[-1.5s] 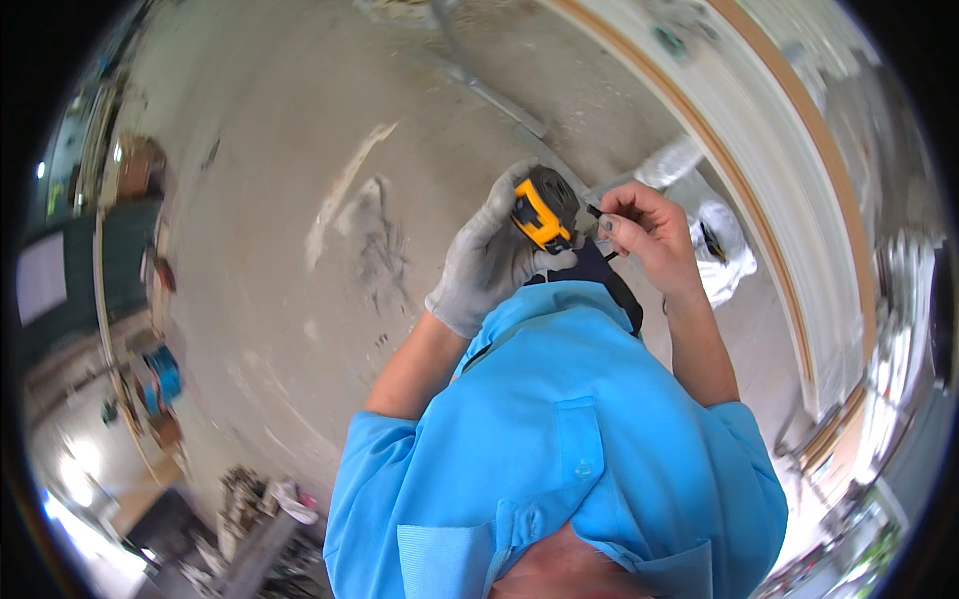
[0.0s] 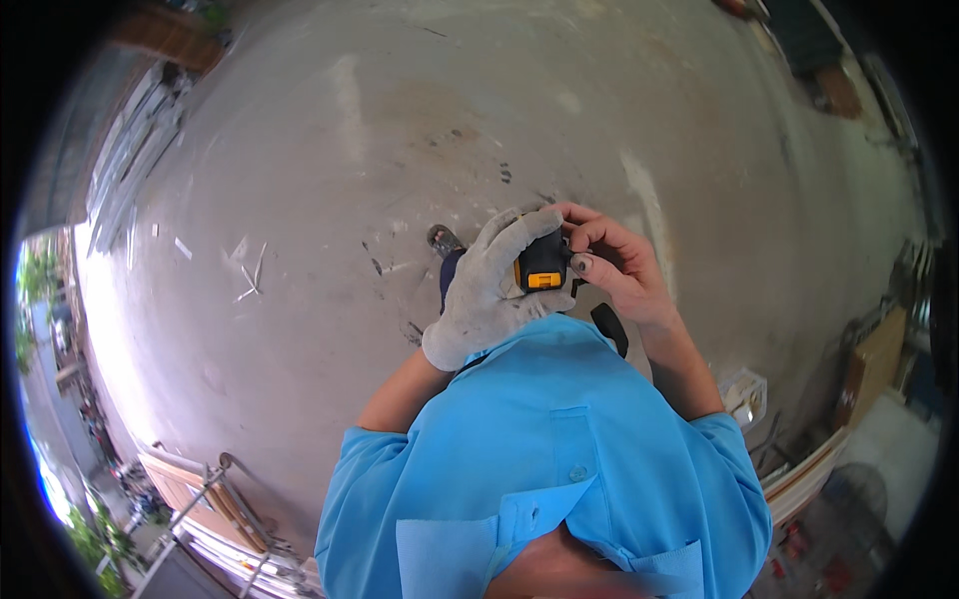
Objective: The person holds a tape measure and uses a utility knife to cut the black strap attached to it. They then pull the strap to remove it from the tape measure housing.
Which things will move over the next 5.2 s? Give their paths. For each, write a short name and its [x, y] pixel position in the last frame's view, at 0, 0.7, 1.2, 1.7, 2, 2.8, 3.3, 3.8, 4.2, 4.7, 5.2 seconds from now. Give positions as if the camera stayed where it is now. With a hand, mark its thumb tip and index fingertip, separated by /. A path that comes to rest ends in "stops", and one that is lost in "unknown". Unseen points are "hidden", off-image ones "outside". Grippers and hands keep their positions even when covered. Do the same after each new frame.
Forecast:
black and yellow tape measure: [541, 262] [315, 39] [273, 6] [231, 23] [229, 18] [230, 15] [223, 17] outside outside [221, 16] [222, 18]
black wrist strap: [577, 252] outside outside outside outside outside outside stops
left hand: [566, 307]/[544, 213] [329, 37]/[323, 27] outside/[280, 1] [238, 10]/[235, 18] [237, 3]/[232, 14] outside/[231, 11] [221, 6]/[230, 17] outside outside [219, 2]/[227, 18] [233, 0]/[220, 18]
right hand: [574, 263]/[569, 250] [335, 7]/[324, 9] outside [234, 0]/[233, 2] outside outside outside outside outside outside outside/[221, 2]

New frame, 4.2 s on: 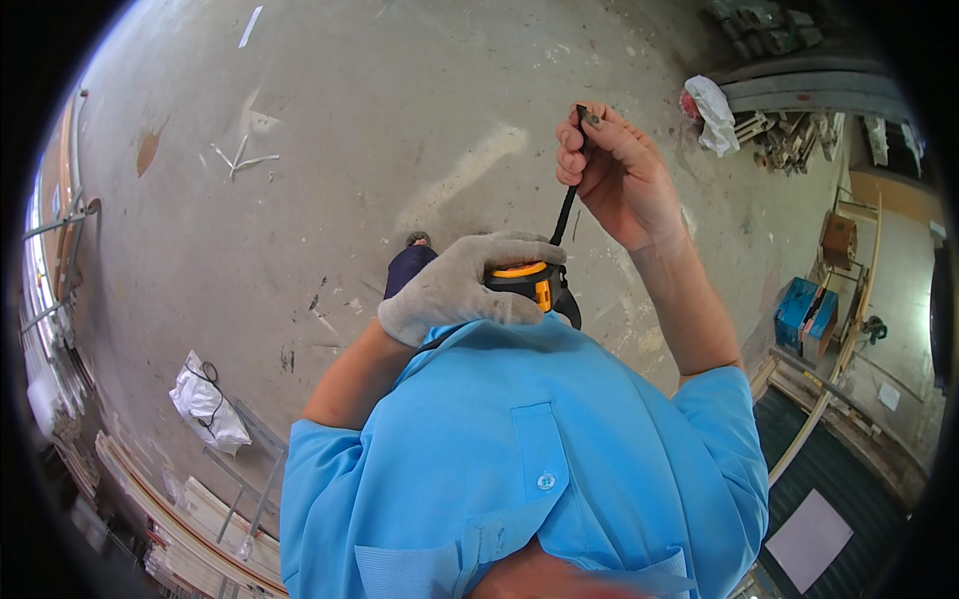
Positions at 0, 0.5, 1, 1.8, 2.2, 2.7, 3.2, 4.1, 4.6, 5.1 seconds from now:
black and yellow tape measure: [526, 285] [492, 231] [486, 235] [476, 228] [472, 232] [472, 230] [478, 232] [482, 242] [467, 217] [449, 164]
black wrist strap: [572, 183] [577, 222] [562, 229] [550, 223] [545, 226] [550, 236] [549, 217] [548, 233] [514, 201] [484, 148]
left hand: [544, 329]/[559, 259] [513, 277]/[500, 193] [520, 289]/[497, 190] [507, 275]/[486, 186] [507, 277]/[487, 191] [510, 268]/[483, 189] [513, 271]/[487, 192] [513, 278]/[488, 203] [490, 245]/[475, 184] [464, 178]/[448, 141]
right hand: [590, 116]/[569, 119] [553, 233]/[542, 217] [536, 234]/[529, 224] [525, 227]/[518, 215] [521, 232]/[516, 222] [526, 229]/[510, 217] [520, 228]/[516, 218] [527, 241]/[520, 231] [498, 216]/[496, 210] [466, 155]/[461, 148]

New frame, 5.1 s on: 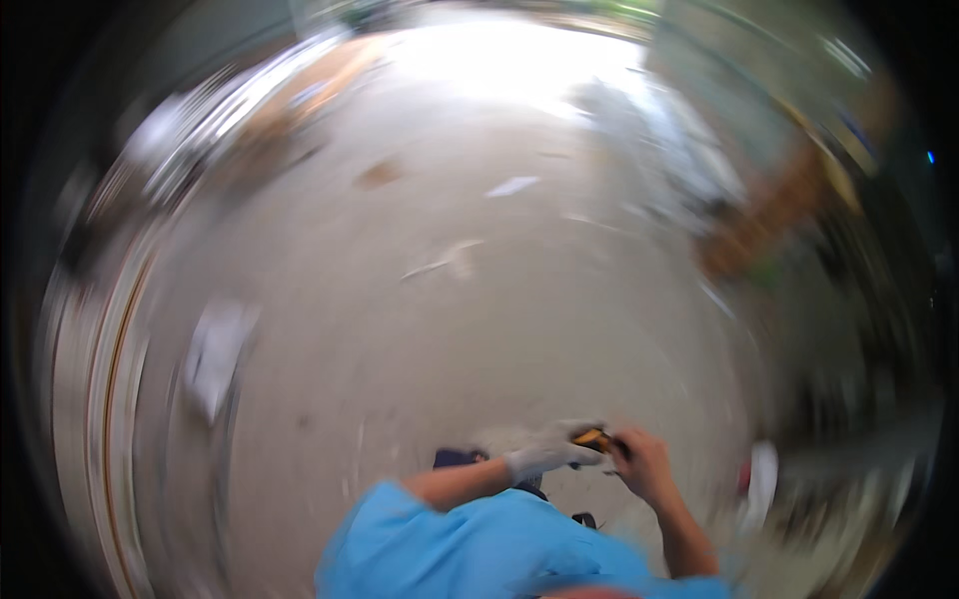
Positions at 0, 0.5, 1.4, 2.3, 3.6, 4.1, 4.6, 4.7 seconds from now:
black and yellow tape measure: [592, 440] [522, 419] [421, 462] [240, 522] [157, 412] [133, 432] [119, 415] [117, 412]
black wrist strap: [620, 448] [551, 410] [443, 441] [230, 500] [153, 396] [129, 418] [117, 398] [115, 396]
left hand: [596, 456]/[600, 425] [540, 427]/[522, 398] [412, 459]/[422, 438] [226, 525]/[230, 508] [148, 413]/[154, 403] [126, 432]/[132, 423] [113, 416]/[118, 408] [110, 413]/[117, 405]
right hand: [608, 444]/[609, 438] [538, 409]/[535, 407] [462, 423]/[445, 391] [408, 485]/[405, 488] [279, 383]/[278, 384] [244, 364]/[252, 368] [132, 346]/[134, 354] [130, 370]/[134, 380]

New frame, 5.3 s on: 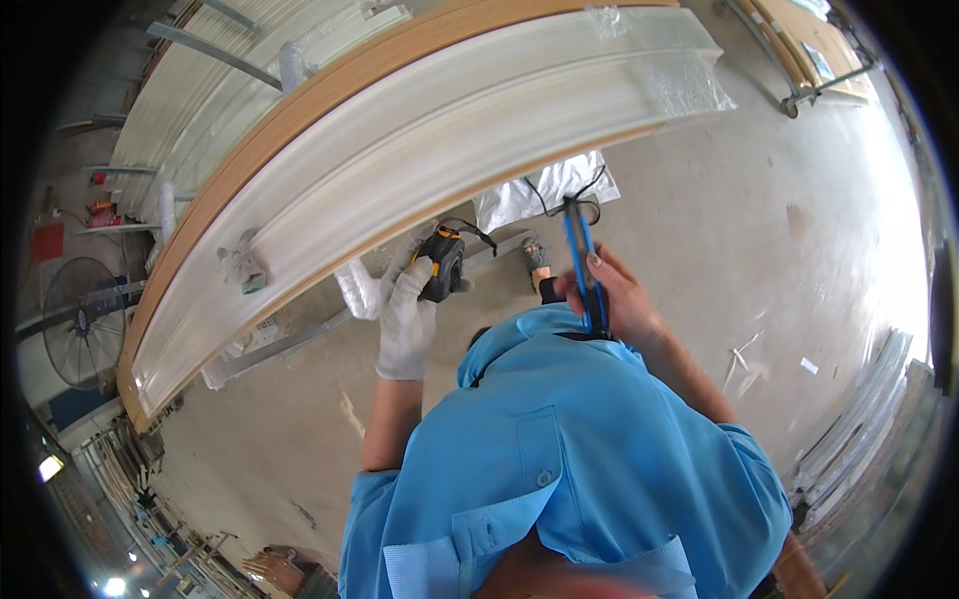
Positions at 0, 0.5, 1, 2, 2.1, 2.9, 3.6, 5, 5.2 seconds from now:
black and yellow tape measure: [441, 264] [435, 181] [377, 171] [427, 153] [427, 155] [427, 159] [433, 163] [442, 178] [439, 167]
black wrist strap: [475, 229] [471, 146] [415, 146] [470, 127] [471, 129] [477, 138] [487, 140] [500, 147] [491, 139]
blue utility knife: [586, 270] [569, 152] [457, 175] [495, 142] [495, 145] [487, 155] [500, 159] [502, 173] [499, 158]
left hand: [420, 263]/[431, 225] [420, 170]/[432, 149] [375, 172]/[386, 147] [430, 146]/[434, 132] [431, 147]/[434, 133] [444, 159]/[442, 146] [461, 179]/[443, 145] [455, 199]/[458, 154] [456, 183]/[454, 144]
right hand: [589, 263]/[564, 239] [593, 162]/[563, 144] [498, 196]/[472, 159] [513, 158]/[497, 127] [512, 161]/[493, 130] [504, 173]/[484, 140] [517, 178]/[494, 143] [530, 184]/[501, 158] [519, 170]/[494, 142]

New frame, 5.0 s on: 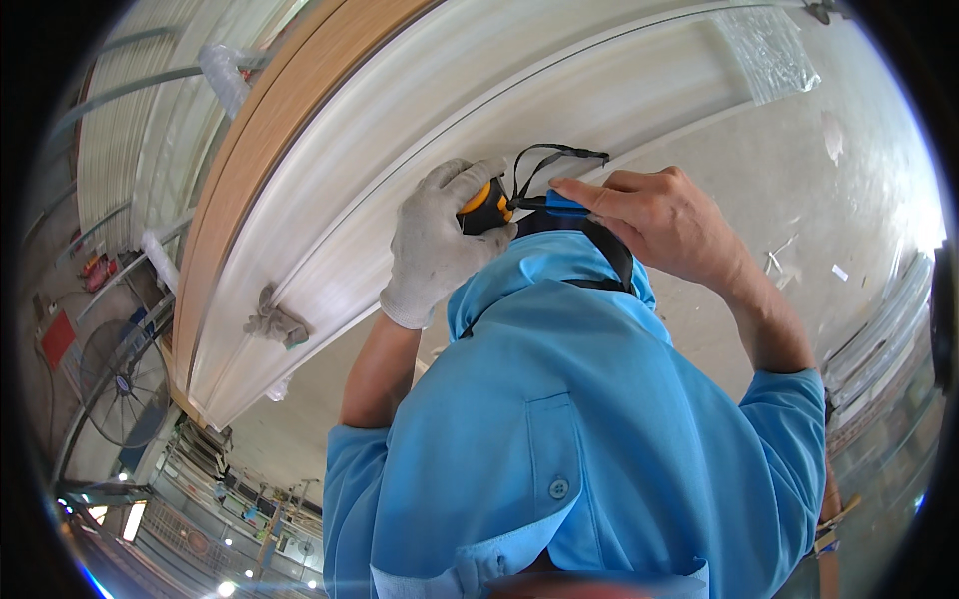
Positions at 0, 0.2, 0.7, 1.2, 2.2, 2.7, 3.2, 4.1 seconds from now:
black and yellow tape measure: [484, 205] [478, 195] [472, 197] [484, 194] [476, 196] [463, 187] [469, 189] [476, 185]
black wrist strap: [551, 150] [539, 145] [529, 155] [539, 153] [534, 144] [520, 133] [535, 138] [543, 136]
left hand: [506, 231]/[496, 165] [507, 218]/[488, 154] [478, 212]/[481, 166] [486, 211]/[487, 160] [500, 213]/[478, 150] [504, 212]/[468, 142] [496, 211]/[473, 138] [509, 205]/[480, 136]
right hand: [602, 214]/[563, 184] [590, 205]/[555, 170] [585, 215]/[552, 187] [593, 229]/[564, 192] [580, 220]/[552, 178] [588, 218]/[562, 180] [587, 222]/[561, 180] [601, 214]/[575, 169]

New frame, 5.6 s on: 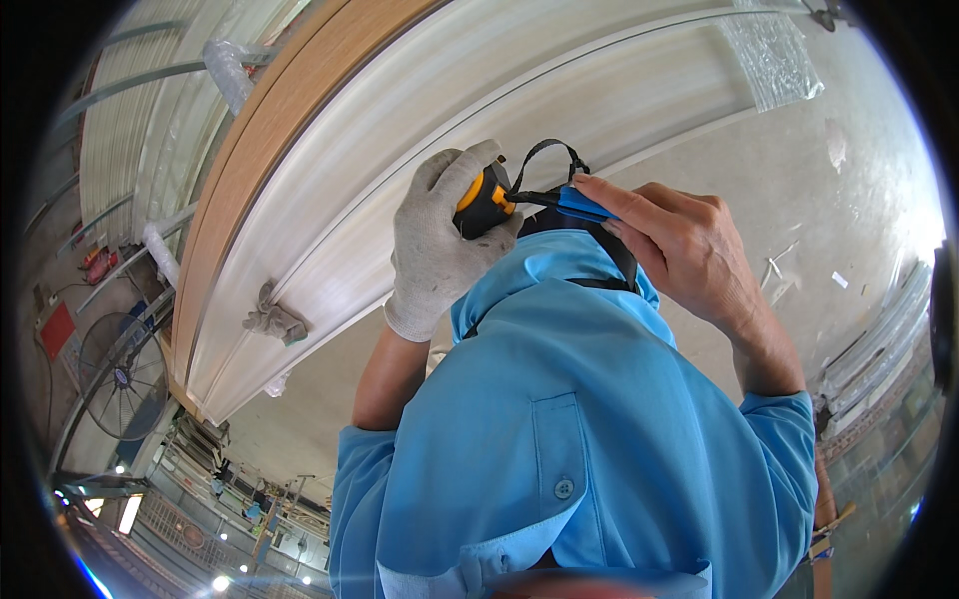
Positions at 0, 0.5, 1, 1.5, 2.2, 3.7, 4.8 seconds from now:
black and yellow tape measure: [484, 201] [487, 205] [498, 203] [481, 186] [477, 191] [471, 188] [471, 186]
black wrist strap: [556, 147] [557, 148] [567, 154] [546, 142] [542, 151] [541, 146] [526, 149]
blue utility knife: [581, 205] [581, 211] [583, 210] [601, 193] [586, 204] stops
left hand: [508, 223]/[495, 145] [518, 226]/[498, 156] [523, 218]/[511, 151] [514, 216]/[493, 136] [506, 217]/[489, 138] [502, 214]/[479, 140] [508, 212]/[474, 141]
right hand: [612, 221]/[582, 187] [606, 227]/[581, 195] [612, 227]/[578, 188] [632, 213]/[601, 171] [613, 222]/[583, 185] [617, 228]/[582, 185] [633, 226]/[588, 186]

